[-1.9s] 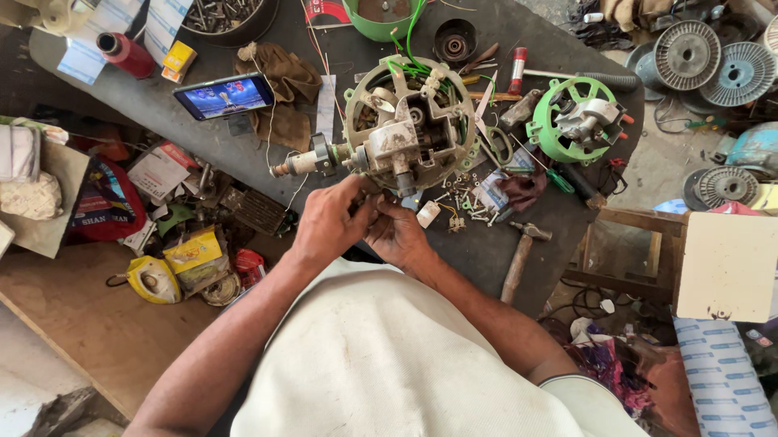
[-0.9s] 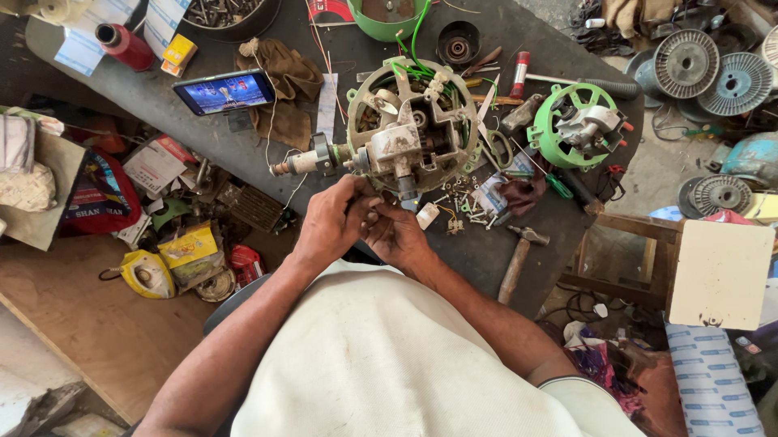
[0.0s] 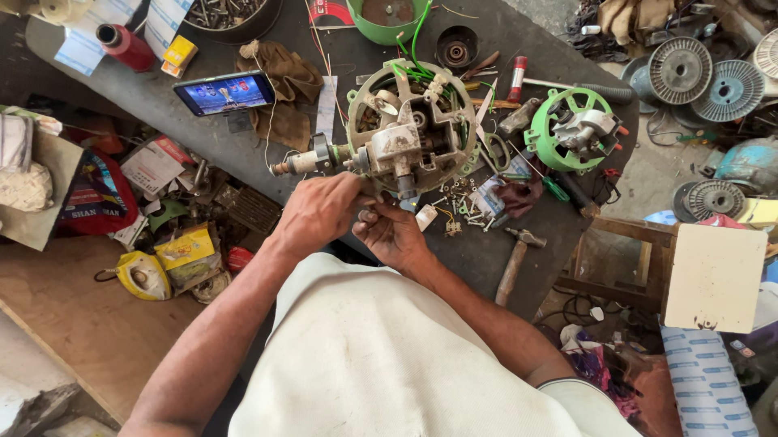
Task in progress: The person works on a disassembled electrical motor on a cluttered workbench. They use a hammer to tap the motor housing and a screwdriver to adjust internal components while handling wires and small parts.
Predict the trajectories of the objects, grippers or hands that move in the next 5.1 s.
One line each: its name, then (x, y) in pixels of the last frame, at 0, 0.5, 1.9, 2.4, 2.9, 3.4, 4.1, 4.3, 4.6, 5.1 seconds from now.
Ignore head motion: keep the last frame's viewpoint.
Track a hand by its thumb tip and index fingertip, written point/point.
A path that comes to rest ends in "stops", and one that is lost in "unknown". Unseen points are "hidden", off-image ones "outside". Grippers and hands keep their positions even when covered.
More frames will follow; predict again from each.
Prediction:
grey and pale green fan motor with gearbox and green wires: (411, 127) (414, 128) (420, 119) (411, 124) (415, 124) (411, 122) (410, 122) (397, 111) (395, 107) (403, 117)
left hand: (360, 200)/(353, 193) (351, 207)/(362, 185) (341, 181)/(352, 172) (327, 178)/(347, 172) (329, 174)/(351, 170) (324, 173)/(348, 171) (318, 170)/(344, 167) (323, 171)/(340, 160) (318, 179)/(317, 166) (326, 193)/(346, 197)
right hand: (380, 201)/(380, 198) (385, 196)/(375, 196) (382, 187)/(368, 177) (374, 191)/(371, 180) (372, 195)/(372, 182) (379, 192)/(366, 179) (370, 191)/(365, 179) (356, 185)/(373, 182) (347, 167)/(352, 160) (439, 242)/(449, 249)

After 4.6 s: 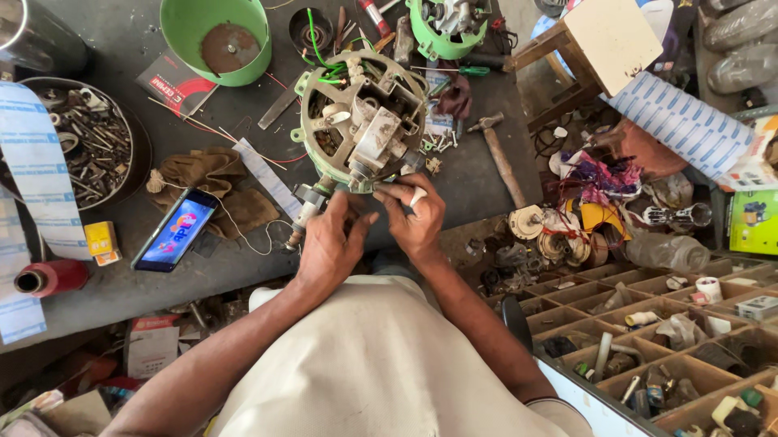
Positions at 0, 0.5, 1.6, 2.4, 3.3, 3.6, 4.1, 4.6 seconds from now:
left hand: (371, 218)/(359, 211) (363, 228)/(373, 217) (352, 199)/(369, 195) (350, 195)/(367, 195) (348, 195)/(366, 187) (350, 195)/(371, 189) (348, 194)/(379, 193) (349, 197)/(370, 194)
right hand: (379, 190)/(382, 181) (471, 177)/(480, 175) (366, 197)/(370, 187) (357, 193)/(364, 184) stops

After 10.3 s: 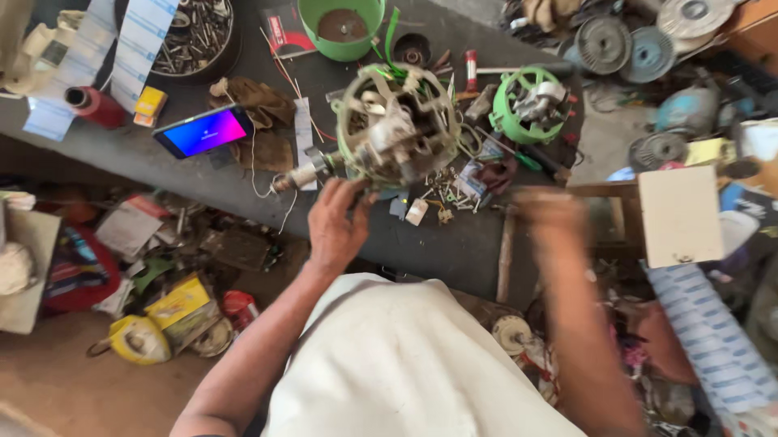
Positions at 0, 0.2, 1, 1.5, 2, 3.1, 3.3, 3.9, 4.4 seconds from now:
grey and pale green fan motor with gearbox and green wires: (397, 125) (409, 134) (409, 142) (411, 131) (401, 132) stops
left hand: (368, 195)/(367, 182) (373, 195)/(379, 186) (399, 212)/(389, 203) (395, 203)/(393, 188) (278, 214)/(281, 200) unknown
right hand: (530, 204)/(527, 206) (408, 213)/(393, 208) (390, 205)/(383, 200) (390, 199)/(383, 192) (477, 203)/(478, 206) (517, 197)/(519, 192) (507, 197)/(508, 188) (451, 200)/(449, 188) (465, 171)/(468, 167)

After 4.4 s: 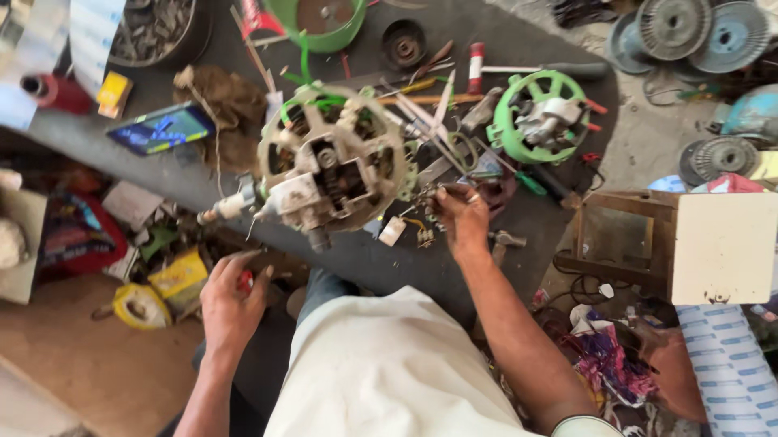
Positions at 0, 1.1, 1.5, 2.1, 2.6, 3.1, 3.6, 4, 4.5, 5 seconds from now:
grey and pale green fan motor with gearbox and green wires: (331, 160) (319, 160) (312, 166) (295, 158) (246, 141) (267, 177) (269, 179) stops
hammer with wooden handle: (497, 259) (497, 259) (497, 259) (497, 259) (497, 259) (497, 259) (475, 263) (356, 277) (421, 228) (423, 209)
left hand: (267, 270)/(258, 251) (233, 258)/(219, 238) (194, 241)/(210, 233) (167, 138)/(184, 151) (189, 114)/(191, 110) (285, 242)/(307, 238) (289, 233)/(311, 231) (294, 238)/(314, 235) (289, 244)/(308, 239) (287, 245)/(307, 241)
right hand: (437, 194)/(442, 189) (409, 187)/(396, 195) (399, 186)/(399, 169) (374, 216)/(382, 205) (308, 232)/(332, 211) (377, 242)/(391, 226) (460, 274)/(475, 249) (340, 309)/(329, 273) (395, 266)/(402, 217) (397, 244)/(396, 196)

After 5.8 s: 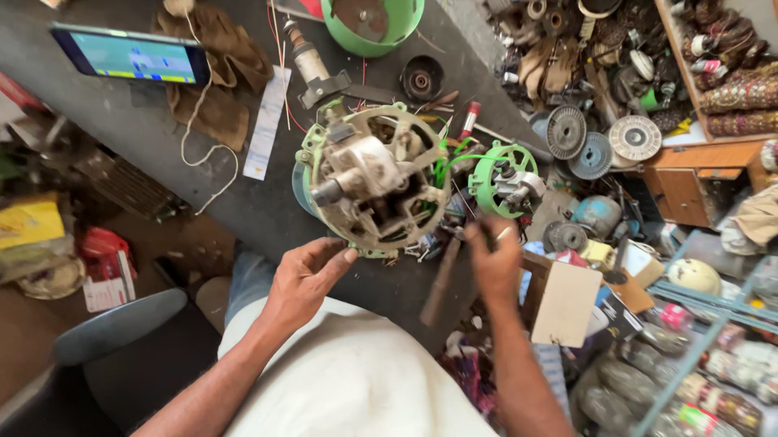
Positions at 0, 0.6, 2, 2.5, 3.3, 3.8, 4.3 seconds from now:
grey and pale green fan motor with gearbox and green wires: (379, 178) (378, 173) (380, 172) (378, 169) (382, 158) (385, 145) (387, 142)
small metal screw: hidden hidden hidden hidden hidden (401, 236) (358, 203)
left hand: (349, 256)/(354, 253) (358, 249)/(359, 247) (352, 255)/(360, 246) (345, 245)/(359, 243) (349, 232)/(352, 241) (349, 209)/(359, 219) (349, 205)/(357, 214)
right hand: (473, 231)/(482, 215) (451, 155)/(450, 147) (458, 279)/(467, 267) (450, 274)/(455, 264) (425, 229)/(436, 227) (398, 241)/(407, 237) (365, 213)/(370, 204)

